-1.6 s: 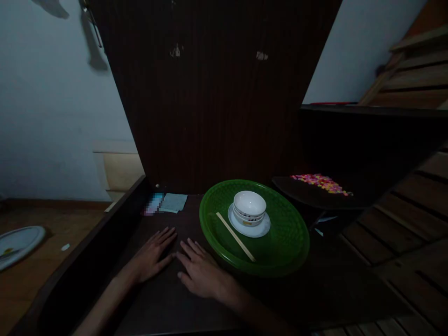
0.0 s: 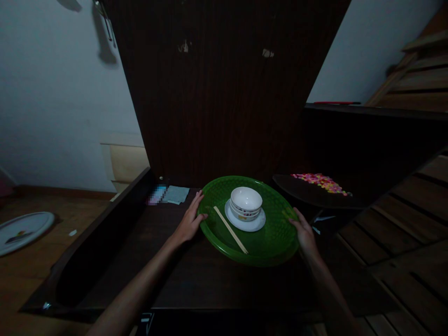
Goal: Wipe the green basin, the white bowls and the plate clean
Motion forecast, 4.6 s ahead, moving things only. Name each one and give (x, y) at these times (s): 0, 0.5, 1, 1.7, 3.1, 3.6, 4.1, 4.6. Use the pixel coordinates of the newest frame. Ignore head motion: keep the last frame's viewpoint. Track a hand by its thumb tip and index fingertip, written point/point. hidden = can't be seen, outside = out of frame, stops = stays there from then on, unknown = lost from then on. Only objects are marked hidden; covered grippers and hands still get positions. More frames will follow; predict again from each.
green plastic basin: (249, 222) (231, 224) (217, 221) (217, 217) stops
left hand: (204, 214)/(206, 195) (187, 219)/(190, 200) (174, 216)/(178, 199) (173, 212)/(179, 196) (174, 212)/(178, 198) (173, 210)/(178, 198) (174, 208)/(175, 199) (188, 188)/(188, 174)
right hand: (289, 217)/(290, 207) (273, 219)/(277, 205) (260, 215)/(264, 203) (258, 212)/(261, 199) (257, 213)/(263, 200) (259, 211)/(264, 202) (257, 210)/(261, 202) (249, 194)/(247, 185)

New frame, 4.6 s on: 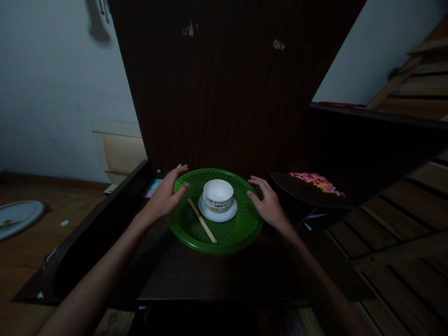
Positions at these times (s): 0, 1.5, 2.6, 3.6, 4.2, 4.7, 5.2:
green plastic basin: (215, 212) (207, 218) (207, 217) (203, 218) stops
stack of white bowls on a plate: (218, 199) (218, 199) (218, 199) (211, 202) (209, 202) (210, 198) (228, 172)
left hand: (189, 183)/(188, 169) (174, 199)/(177, 188) (187, 185)/(187, 178) (205, 194)/(205, 193) (202, 194)/(201, 195) (199, 193)/(202, 192) (218, 167)/(218, 166)
right hand: (249, 191)/(247, 183) (239, 202)/(237, 193) (236, 188)/(233, 187) (223, 193)/(220, 198) unknown

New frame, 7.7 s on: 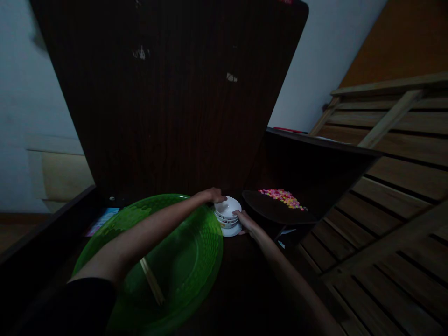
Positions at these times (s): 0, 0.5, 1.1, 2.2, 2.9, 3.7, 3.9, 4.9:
wooden chopsticks: (151, 280) (151, 280) (147, 276) hidden (235, 204) hidden hidden hidden
left hand: (228, 201)/(225, 197) (142, 208)/(146, 205) (82, 274)/(96, 258) (81, 275)/(93, 261) (66, 284)/(78, 268) (65, 284)/(77, 268) (65, 284)/(78, 268) (61, 256)/(80, 240)
right hand: (234, 211)/(234, 214) (225, 217)/(237, 203) (145, 289)/(155, 277) unknown

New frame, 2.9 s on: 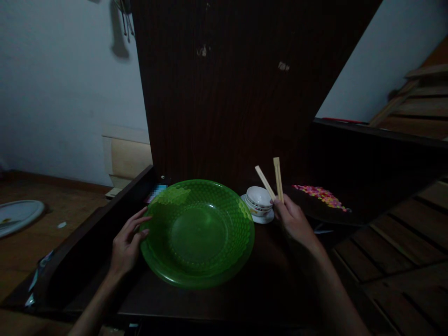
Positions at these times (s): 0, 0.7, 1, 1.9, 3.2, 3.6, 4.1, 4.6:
light blue cloth: hidden hidden hidden hidden (168, 186) (147, 196) (139, 213) (139, 211)
left hand: (147, 228)/(151, 220) (147, 228)/(151, 220) (147, 228)/(151, 220) (142, 210)/(149, 202) (173, 190)/(170, 186) (147, 205)/(144, 199) (133, 222)/(138, 218) (152, 228)/(161, 221)

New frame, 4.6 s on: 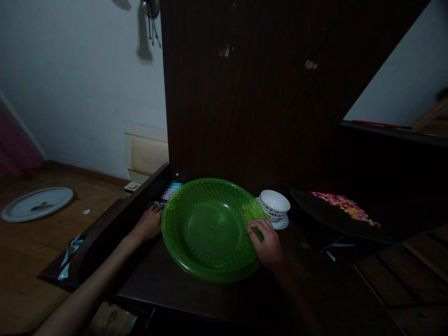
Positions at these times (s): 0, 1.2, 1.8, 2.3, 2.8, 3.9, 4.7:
light blue cloth: (155, 205) hidden hidden hidden (163, 212) stops
blue and pink wipe packet: (171, 190) (175, 186) (175, 186) (175, 185) (177, 182) hidden (217, 185)
left hand: (167, 222)/(175, 217) (179, 200)/(177, 194) (176, 196)/(174, 190) (176, 195)/(174, 189) (177, 192)/(175, 187) (176, 189)/(175, 183) (206, 185)/(205, 184)
right hand: (250, 228)/(247, 232) (251, 229)/(248, 233) (251, 228)/(249, 234) (251, 228)/(249, 234) (252, 229)/(249, 234) (252, 228)/(249, 234) (231, 198)/(227, 203)

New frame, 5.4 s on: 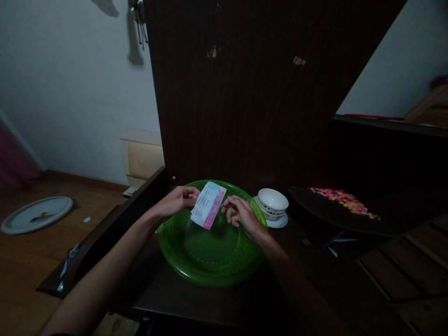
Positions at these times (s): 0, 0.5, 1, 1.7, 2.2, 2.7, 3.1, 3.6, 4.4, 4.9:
blue and pink wipe packet: (209, 205) (210, 210) (221, 211) (199, 206) (172, 177) (172, 191) (170, 195) stops
white folded wipe: hidden hidden (190, 187) (214, 202) (221, 209) (217, 212) (217, 213) (212, 217) (216, 211) (218, 216)
left hand: (204, 204)/(201, 202) (202, 212)/(202, 209) (187, 194)/(189, 190) (209, 198)/(207, 197) (179, 175)/(178, 170) (179, 193)/(178, 188) (176, 175)/(176, 175) (209, 207)/(205, 215) (204, 212)/(203, 218) (217, 217)/(219, 208)
right hand: (227, 199)/(226, 207) (228, 203)/(227, 212) (236, 201)/(237, 209) (224, 193)/(223, 202) (226, 198)/(229, 206) (222, 201)/(224, 210) (222, 202)/(224, 211) (220, 205)/(222, 212) (226, 204)/(229, 209) (230, 203)/(231, 207)

